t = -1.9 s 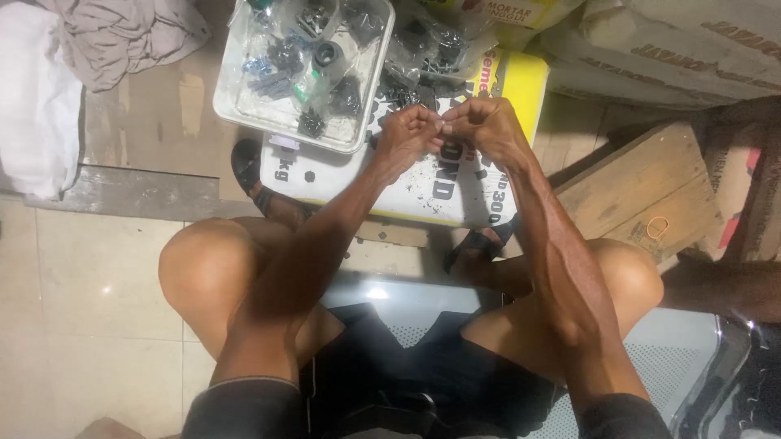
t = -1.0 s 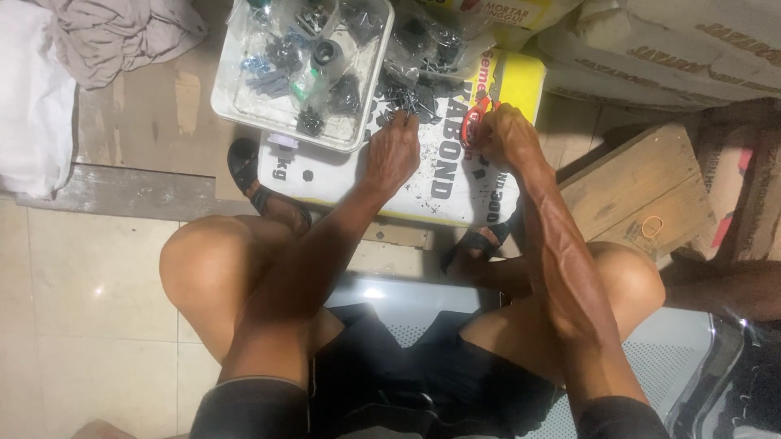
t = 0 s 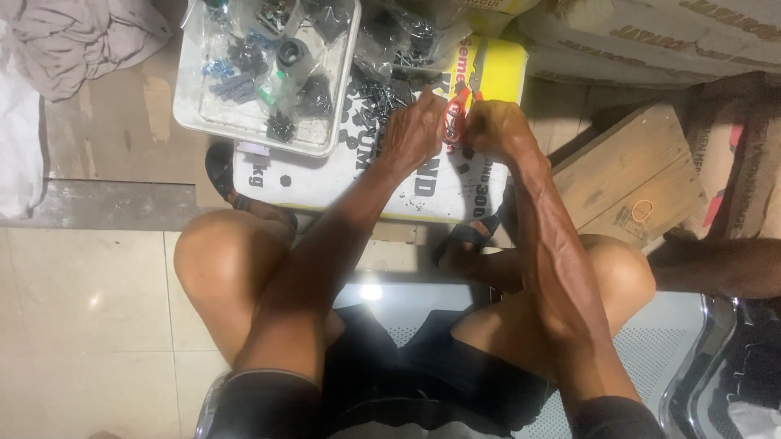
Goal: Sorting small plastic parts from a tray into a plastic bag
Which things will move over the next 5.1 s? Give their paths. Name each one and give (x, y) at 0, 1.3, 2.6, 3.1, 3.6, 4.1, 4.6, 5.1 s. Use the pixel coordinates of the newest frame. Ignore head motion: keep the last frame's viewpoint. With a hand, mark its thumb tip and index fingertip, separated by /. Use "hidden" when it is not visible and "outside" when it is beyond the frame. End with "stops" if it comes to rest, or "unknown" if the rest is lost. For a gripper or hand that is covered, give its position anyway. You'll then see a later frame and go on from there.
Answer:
small black plastic part: hidden (427, 111) (458, 105) (439, 80) (437, 81) (432, 82) (424, 93) (410, 97)
left hand: (441, 116)/(438, 115) (428, 112)/(427, 121) (447, 118)/(452, 128) (413, 83)/(424, 71) (418, 78)/(422, 69) (413, 78)/(422, 67) (410, 89)/(423, 83) (405, 110)/(405, 103)
right hand: (476, 144)/(464, 132) (467, 90)/(462, 98) (480, 112)/(468, 109) (469, 94)/(467, 77) (454, 97)/(449, 82) (449, 96)/(443, 85) (424, 101)/(421, 92) (415, 118)/(417, 113)

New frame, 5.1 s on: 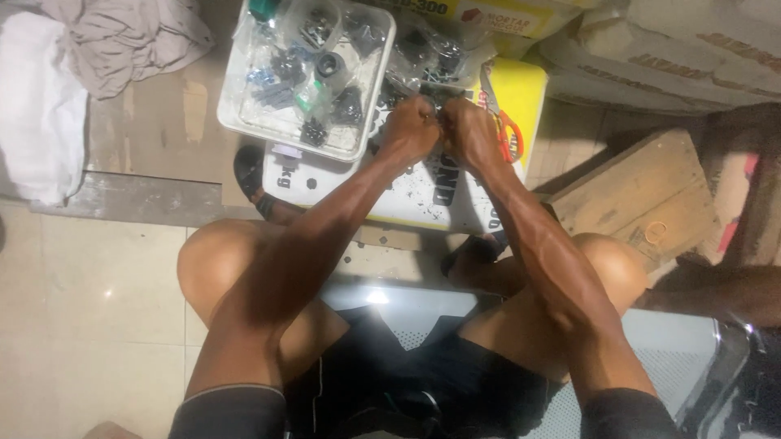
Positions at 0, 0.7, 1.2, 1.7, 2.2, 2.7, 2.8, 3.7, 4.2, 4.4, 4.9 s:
small black plastic part: hidden hidden hidden (476, 165) (464, 180) (457, 127) (457, 128) (447, 132) (451, 113) (449, 112) (451, 124)
left hand: (434, 125)/(434, 118) (438, 146)/(441, 141) (479, 190)/(473, 196) (466, 184)/(471, 181) (463, 188)/(461, 193) (445, 126)/(444, 119) (447, 127)/(447, 120) (437, 141)/(441, 145) (443, 117)/(450, 112) (440, 115)/(448, 114) (442, 131)/(452, 131)
right hand: (441, 132)/(443, 128) (492, 148)/(493, 143) (510, 139)/(510, 143) (502, 144)/(502, 138) (502, 138)/(497, 139) (474, 129)/(472, 137) (473, 129)/(470, 138) (459, 148)/(458, 152) (459, 130)/(456, 136) (456, 126)/(455, 132) (453, 133)/(453, 138)

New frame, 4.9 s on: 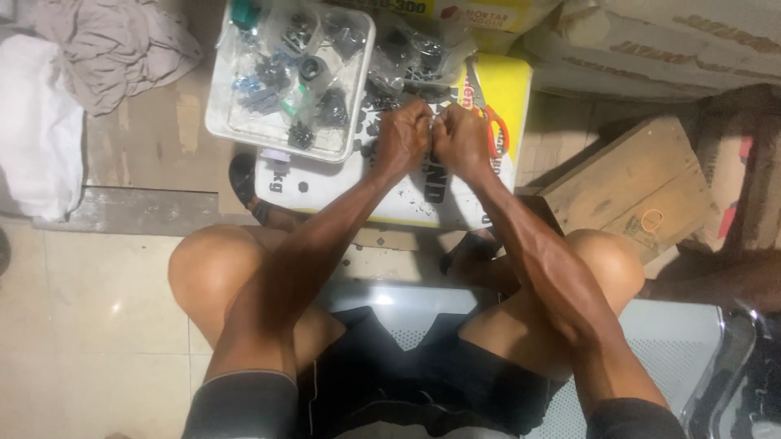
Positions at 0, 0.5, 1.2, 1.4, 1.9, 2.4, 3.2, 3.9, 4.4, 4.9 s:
red-handled scissors: (482, 107) (482, 107) (482, 107) (482, 107) (482, 107) (482, 107) (482, 107) (482, 107) (466, 113) (482, 109)
small black plastic part: (436, 116) (431, 101) (423, 112) hidden hidden hidden hidden hidden hidden hidden
left hand: (428, 123)/(438, 123) (430, 91)/(432, 95) (421, 131)/(422, 123) (420, 127)/(421, 124) (450, 154)/(451, 155) (457, 161)/(457, 161) (461, 140)/(452, 152) (441, 168)/(440, 171) (451, 162)/(450, 168) (440, 162)/(438, 169)
right hand: (438, 125)/(439, 130) (440, 108)/(434, 81) (427, 130)/(429, 117) (481, 117)/(478, 113) (484, 147)/(476, 138) (480, 144)/(471, 137) (479, 167)/(485, 167) (486, 163)/(484, 162) (465, 142)/(464, 137) (470, 142)/(472, 138)

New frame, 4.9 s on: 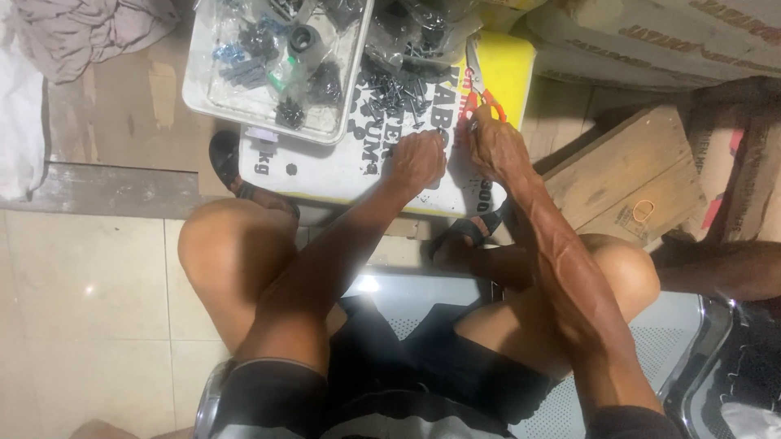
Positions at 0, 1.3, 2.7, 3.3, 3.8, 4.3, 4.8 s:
left hand: (435, 148)/(433, 156) (424, 86)/(427, 83) (406, 123)/(408, 113) (381, 186)/(380, 180) (367, 153)/(362, 147) (418, 115)/(421, 113) (418, 105)/(417, 99)
right hand: (469, 129)/(471, 125) (469, 73)/(458, 75) (423, 120)/(419, 109) (437, 136)/(438, 121) (447, 126)/(444, 114) (451, 111)/(446, 109) (445, 105)/(441, 107)

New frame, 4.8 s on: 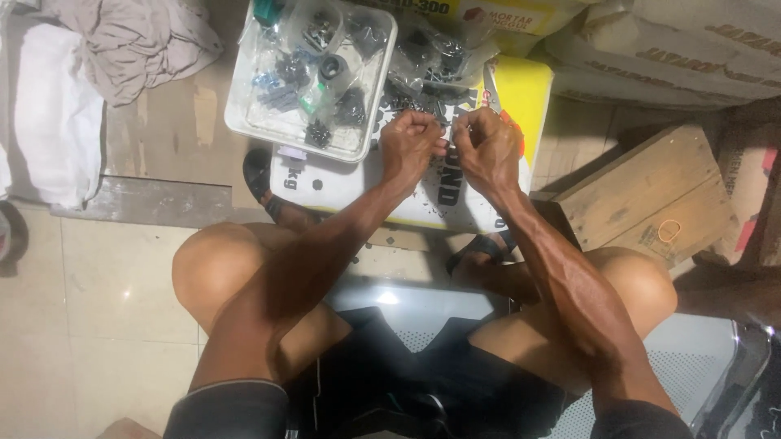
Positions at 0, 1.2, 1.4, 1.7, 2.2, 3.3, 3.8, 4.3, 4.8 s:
left hand: (437, 126)/(437, 121) (416, 162)/(418, 148) (417, 165)/(419, 152) (419, 161)/(417, 152) (419, 152)/(424, 139) (476, 129)/(463, 138) (456, 126)/(451, 136) (423, 140)/(422, 135) (413, 147)/(407, 147)
right hand: (463, 126)/(459, 128) (483, 146)/(482, 136) (486, 154)/(488, 146) (464, 132)/(463, 122) (460, 140)/(458, 137) (505, 133)/(499, 123) (468, 146)/(471, 136) (472, 153)/(470, 147) (444, 149)/(444, 145)

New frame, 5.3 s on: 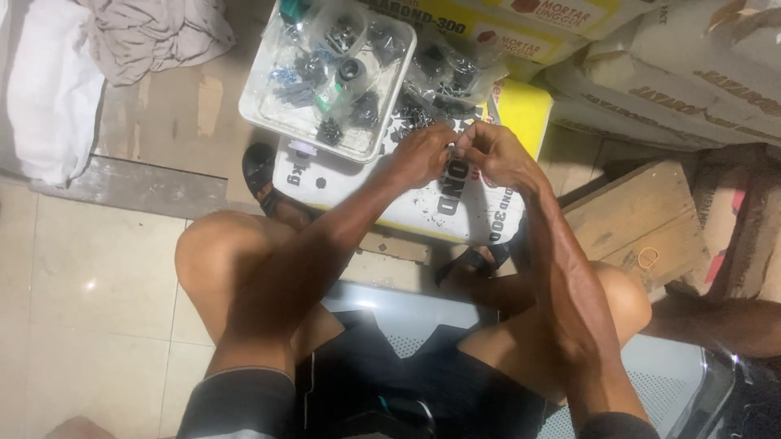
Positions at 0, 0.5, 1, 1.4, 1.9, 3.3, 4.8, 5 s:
small black plastic part: (454, 143) (469, 138) (480, 143) (480, 134) hidden hidden hidden hidden
left hand: (444, 154)/(453, 150) (459, 142)/(457, 150) (471, 146)/(464, 153) (472, 136)/(467, 133) (436, 140)/(431, 144) (453, 148)/(455, 155) (471, 125)/(470, 120) (456, 132)/(453, 132)
right hand: (462, 152)/(455, 150) (470, 142)/(468, 137) (484, 152)/(480, 145) (485, 141)/(483, 132) (479, 169)/(473, 157) (475, 145)/(469, 138) (472, 132)/(475, 136) (466, 143)/(468, 143)

